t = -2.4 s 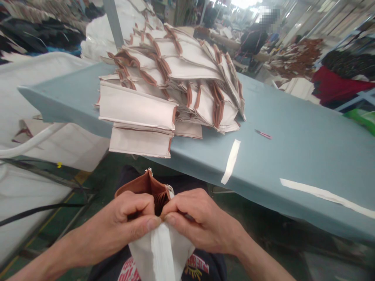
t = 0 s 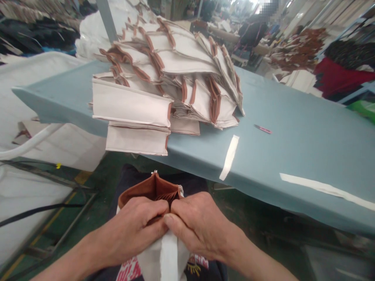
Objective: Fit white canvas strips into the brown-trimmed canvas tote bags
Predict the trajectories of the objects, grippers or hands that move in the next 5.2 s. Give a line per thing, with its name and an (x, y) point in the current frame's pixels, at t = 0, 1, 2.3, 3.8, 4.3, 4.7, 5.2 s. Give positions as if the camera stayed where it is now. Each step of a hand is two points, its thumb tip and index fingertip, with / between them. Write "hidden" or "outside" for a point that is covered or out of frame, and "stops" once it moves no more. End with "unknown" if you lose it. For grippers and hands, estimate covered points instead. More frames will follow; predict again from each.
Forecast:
white canvas tote bag with brown trim: (161, 231) (157, 224) (155, 228) (165, 224) (165, 226) (160, 225) (162, 220)
left hand: (169, 218)/(156, 235) (160, 227)/(135, 235) (148, 211)/(128, 227) (158, 194)/(144, 210) (157, 196)/(141, 211) (151, 203)/(132, 219) (150, 206)/(128, 220)
right hand: (165, 217)/(178, 231) (145, 248)/(176, 242) (161, 209)/(176, 218) (158, 191)/(166, 198) (161, 195)/(167, 201) (167, 205)/(170, 210) (164, 200)/(169, 206)

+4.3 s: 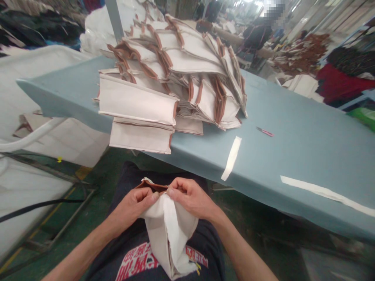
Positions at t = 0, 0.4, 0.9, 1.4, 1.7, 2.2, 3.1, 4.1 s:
left hand: (161, 192)/(144, 207) (156, 199)/(137, 214) (155, 202)/(134, 214) (161, 207)/(152, 219) (165, 209)/(152, 226) (164, 208)/(155, 228) (167, 202)/(158, 222) (167, 205)/(160, 221)
right hand: (165, 192)/(171, 198) (172, 201)/(175, 206) (172, 196)/(176, 202) (170, 202)/(175, 207) (177, 207)/(180, 212) (180, 204)/(177, 209) (172, 203)/(173, 209) (173, 201)/(179, 213)

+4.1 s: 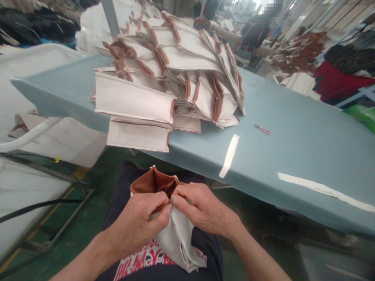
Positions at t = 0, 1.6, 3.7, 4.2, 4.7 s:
white canvas tote bag with brown trim: (170, 219) (170, 220) (154, 235) (161, 227) (141, 193)
left hand: (165, 203)/(158, 218) (172, 207)/(160, 222) unknown
right hand: (170, 198)/(177, 210) (175, 205)/(181, 215) (140, 280)/(163, 280) (102, 273)/outside (163, 197)/(173, 137)

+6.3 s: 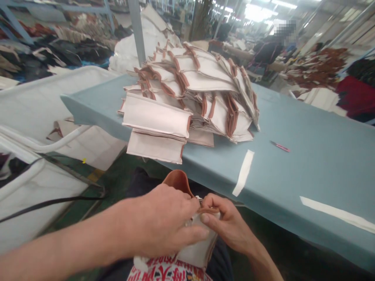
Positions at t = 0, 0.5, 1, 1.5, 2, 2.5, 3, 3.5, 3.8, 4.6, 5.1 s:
white canvas tote bag with brown trim: (186, 225) (180, 220) (183, 224) (196, 229) (199, 226) (197, 231) (191, 229) (189, 232) (189, 231) (186, 225) (184, 224)
left hand: (201, 230)/(194, 227) (220, 265)/(210, 221) (189, 222)/(193, 199) (207, 177)/(201, 193) (202, 192)/(198, 205) (197, 197)/(195, 202) (192, 203)/(194, 205) (195, 199)/(191, 207) (197, 196)/(189, 207) (193, 191)/(187, 198) (194, 190)/(186, 198)
right hand: (200, 214)/(210, 219) (210, 226)/(217, 231) (201, 230)/(214, 235) (234, 206)/(236, 213) (232, 210)/(233, 216) (226, 200)/(221, 205) (214, 203)/(212, 208) (212, 200)/(211, 206) (211, 200)/(210, 206) (204, 193)/(208, 201) (204, 192)/(207, 200)

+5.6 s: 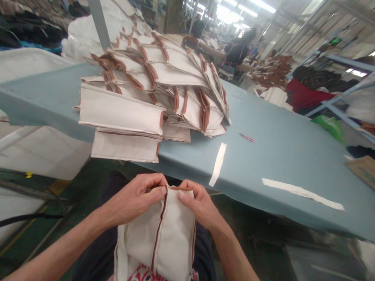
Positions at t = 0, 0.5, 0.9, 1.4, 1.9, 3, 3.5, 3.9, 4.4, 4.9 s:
white canvas tote bag with brown trim: (158, 230) (157, 231) (153, 231) (153, 235) (154, 239) (154, 242) (153, 241) stops
left hand: (168, 190)/(162, 200) (167, 188)/(162, 199) (160, 192)/(152, 205) (160, 195)/(151, 206) (160, 198)/(153, 210) (161, 200)/(152, 211) (159, 199)/(151, 212) (158, 198)/(150, 212) stops
right hand: (177, 192)/(183, 199) (174, 194)/(179, 199) (164, 196)/(165, 199) (165, 198)/(166, 202) (168, 204)/(168, 207) (168, 205)/(165, 207) (166, 204)/(165, 207) (163, 203)/(162, 205) stops

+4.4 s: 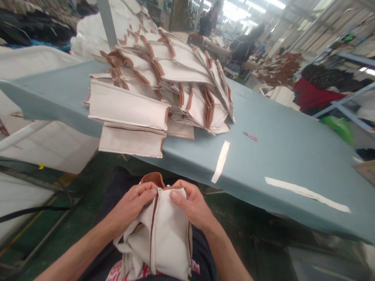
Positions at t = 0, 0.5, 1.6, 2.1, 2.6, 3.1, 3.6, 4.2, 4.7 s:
left hand: (162, 190)/(154, 203) (160, 190)/(153, 203) (158, 193)/(149, 206) (160, 192)/(151, 207) (156, 203)/(157, 219) (152, 210)/(152, 220) (151, 202)/(150, 216) (153, 206)/(152, 217) (158, 203)/(151, 213)
right hand: (170, 193)/(167, 196) (168, 191)/(165, 196) (166, 195)/(167, 201) (171, 197)/(173, 203) (173, 203)/(178, 207) (169, 204)/(177, 208) (168, 204)/(179, 210) (174, 202)/(182, 208) (174, 205)/(183, 208)

